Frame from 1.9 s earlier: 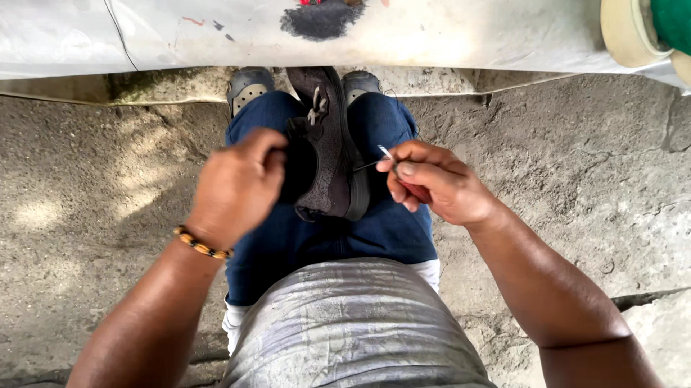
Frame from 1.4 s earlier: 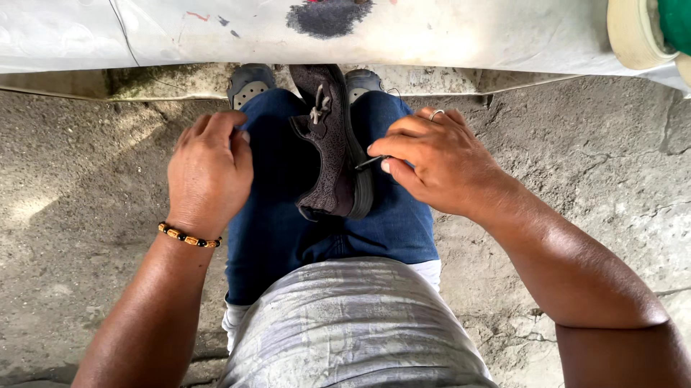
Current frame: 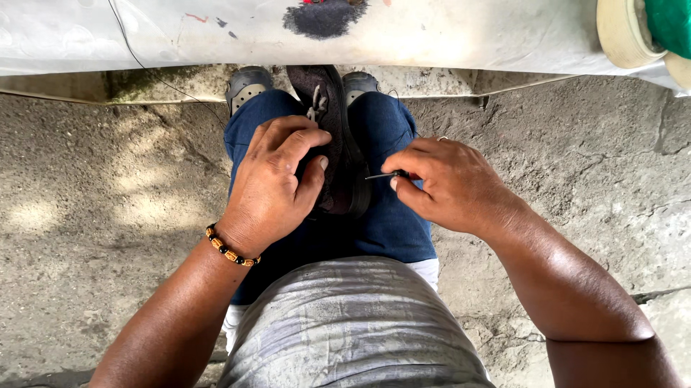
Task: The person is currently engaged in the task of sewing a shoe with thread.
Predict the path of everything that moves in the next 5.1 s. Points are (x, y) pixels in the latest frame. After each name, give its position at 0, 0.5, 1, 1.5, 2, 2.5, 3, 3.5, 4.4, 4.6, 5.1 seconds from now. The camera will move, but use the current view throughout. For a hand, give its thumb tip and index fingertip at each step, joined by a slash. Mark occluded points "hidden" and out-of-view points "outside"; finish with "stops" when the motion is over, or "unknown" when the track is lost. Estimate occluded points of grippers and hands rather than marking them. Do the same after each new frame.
sewing awl with red and black handle: (396, 174) (432, 187) (440, 173) (429, 137) (386, 155) (475, 151) (450, 129) (435, 149) (389, 173) stops
black sewing thread: (184, 93) (387, 163) (372, 134) (349, 140) (329, 162) (401, 164) (210, 135) (257, 133) (354, 180) (357, 181) (350, 177)
left hand: (319, 159)/(329, 135) (358, 179)/(360, 154) (382, 117)/(386, 121) (349, 119)/(355, 112) (344, 113)/(355, 92) (387, 153)/(389, 157) (334, 74)/(319, 74) (285, 127)/(291, 88) (298, 179)/(280, 195) (301, 183)/(298, 189) (300, 177)/(281, 171)
right hand: (394, 178)/(386, 169) (431, 180)/(413, 185) (411, 182)/(404, 172) (397, 146)/(392, 144) (362, 160)/(361, 155) (420, 166)/(429, 140) (411, 142)/(405, 128) (415, 134)/(411, 97) (358, 185)/(376, 164) (351, 190)/(378, 177) (351, 191)/(379, 181)

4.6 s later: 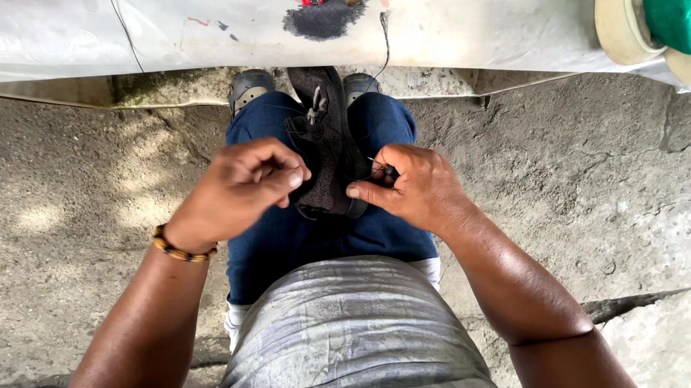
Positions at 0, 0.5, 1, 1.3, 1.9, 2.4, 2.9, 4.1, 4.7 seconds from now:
sewing awl with red and black handle: (388, 170) (385, 173) (402, 166) (448, 148) (389, 184) (370, 183) (382, 182) (363, 181) (356, 181)
black sewing thread: (354, 179) (347, 176) (350, 151) (274, 110) (265, 122) stops
left hand: (300, 182)/(296, 189) (300, 177)/(280, 172) (275, 162)/(260, 153) (291, 178)/(282, 156) (343, 190)/(334, 193) (342, 195)/(337, 197) (339, 191)/(330, 196) (334, 193)/(333, 193) (334, 191)/(330, 195)
right hand: (350, 189)/(377, 176) (350, 190)/(378, 180) (370, 183)/(382, 166) (423, 152)/(435, 110) (388, 190)/(371, 171) (386, 193)/(380, 189) (385, 186)/(373, 187) (367, 185)/(368, 185) (359, 185)/(357, 179)

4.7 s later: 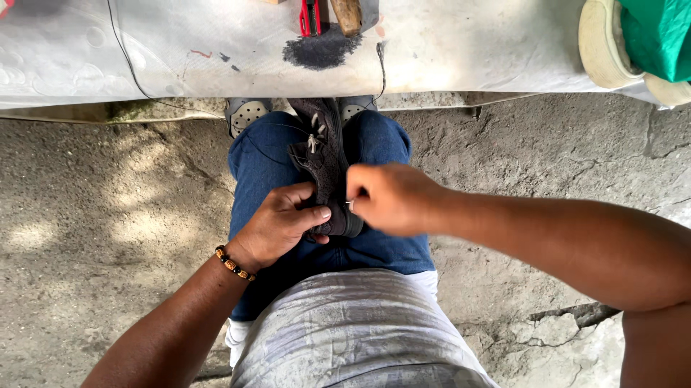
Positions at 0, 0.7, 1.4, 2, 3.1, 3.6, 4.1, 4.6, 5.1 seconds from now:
sewing awl with red and black handle: (354, 202) (380, 177) (371, 187) (384, 193) (380, 193) (381, 189) (394, 199) (459, 232) (382, 187)
black sewing thread: (265, 145) (250, 153) (260, 157) (257, 170) (355, 194) (206, 132) (374, 209) (416, 250) (368, 195)
left hand: (333, 211)/(329, 214) (317, 178)/(329, 170) (311, 193)/(325, 189) (320, 205)/(341, 190) (266, 173)/(267, 165) (282, 175)/(280, 161) (311, 184)/(314, 165) (367, 172)/(369, 174) (365, 168)/(366, 173)
right hand: (357, 206)/(356, 200) (370, 196)/(371, 185) (371, 197)/(372, 188) (370, 207)/(384, 189) (369, 206)/(370, 186) (377, 198)/(364, 186) (392, 204)/(385, 205) (427, 253)/(398, 214) (357, 200)/(376, 196)

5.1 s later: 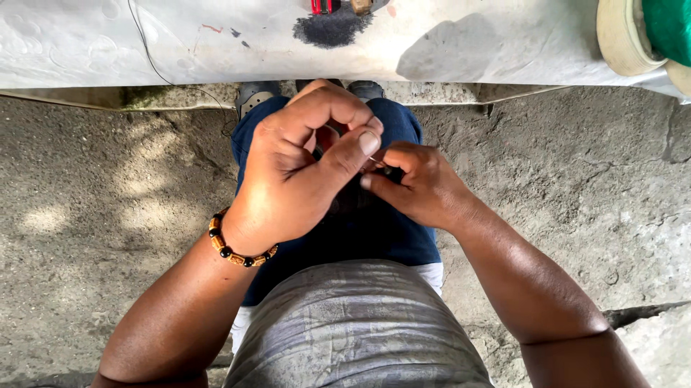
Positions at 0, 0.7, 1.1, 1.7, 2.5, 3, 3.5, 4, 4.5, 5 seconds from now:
sewing awl with red and black handle: (389, 169) (474, 156) (389, 160) (425, 159) (421, 145) (513, 128) (403, 180) (407, 176) (409, 191) (406, 179)
black sewing thread: (373, 158) (437, 124) (405, 132) (375, 150) (364, 55) (435, 66) (390, 129) (387, 134) (381, 191) (373, 181)
left hand: (370, 134)/(370, 139) (383, 168)/(388, 161) (389, 134)/(404, 119) (348, 127)/(355, 117) (356, 80)/(363, 62) (357, 118)/(358, 110) (280, 138)/(285, 122) (304, 177)/(296, 177) (267, 173)/(260, 192) (308, 174)/(309, 172)
right hand: (363, 181)/(382, 178) (434, 169)/(424, 145) (373, 169)/(375, 153) (396, 166)/(396, 165) (397, 157)/(377, 138) (472, 128)/(476, 80) (373, 186)/(379, 168) (383, 184)/(384, 177) (398, 199)/(400, 206) (386, 191)/(387, 193)

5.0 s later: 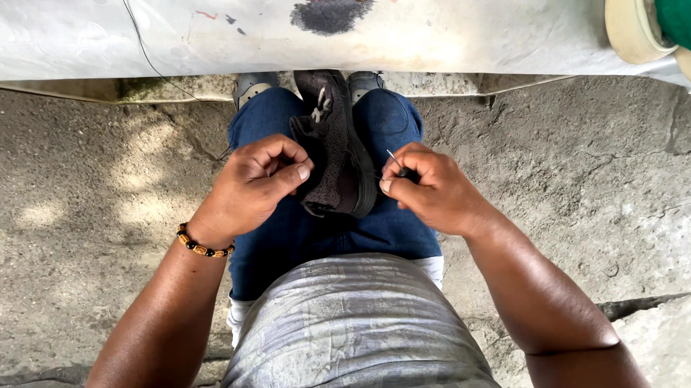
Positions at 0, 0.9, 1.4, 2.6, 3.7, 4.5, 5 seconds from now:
sewing awl with red and black handle: (406, 172) (394, 180) (386, 168) (389, 178) (385, 176) (367, 183) (362, 187)
black sewing thread: (373, 175) (380, 174) (374, 162) (267, 134) stops
left hand: (306, 168)/(307, 166) (312, 172)/(297, 166) (289, 152)/(271, 167) (343, 187)/(348, 176) (340, 187)/(339, 183) (339, 192)/(338, 194) (339, 192)/(338, 193)
right hand: (385, 185)/(387, 187) (355, 193)/(382, 181) (353, 182)/(375, 172) (392, 185)/(377, 172) (387, 181)/(370, 176) (372, 189)/(369, 182) (365, 188)/(366, 182)

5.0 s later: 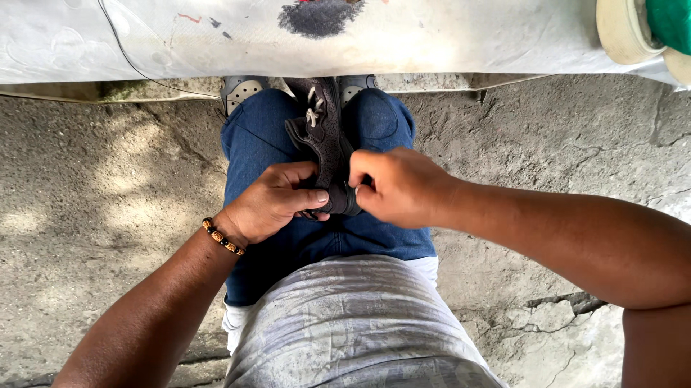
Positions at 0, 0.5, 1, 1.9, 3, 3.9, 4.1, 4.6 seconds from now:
sewing awl with red and black handle: (357, 190) (369, 175) (383, 158) (380, 163) (389, 171) (376, 157) (385, 160) (469, 209)
black sewing thread: (259, 140) (259, 140) (236, 129) (141, 69) (176, 92) (169, 95) (174, 97) (421, 198)
left hand: (334, 195)/(332, 196) (338, 195)/(334, 198) (320, 158)/(325, 149) (293, 173)/(299, 172) (318, 167)/(313, 174) (257, 140)/(247, 140) (271, 141)/(264, 129) (379, 151)/(386, 158)
right hand: (360, 191)/(361, 184) (358, 193)/(348, 182) (373, 172)/(374, 157) (378, 172)/(380, 158) (392, 182)/(380, 166) (382, 160)/(373, 150) (388, 164)/(380, 155) (446, 232)/(413, 196)

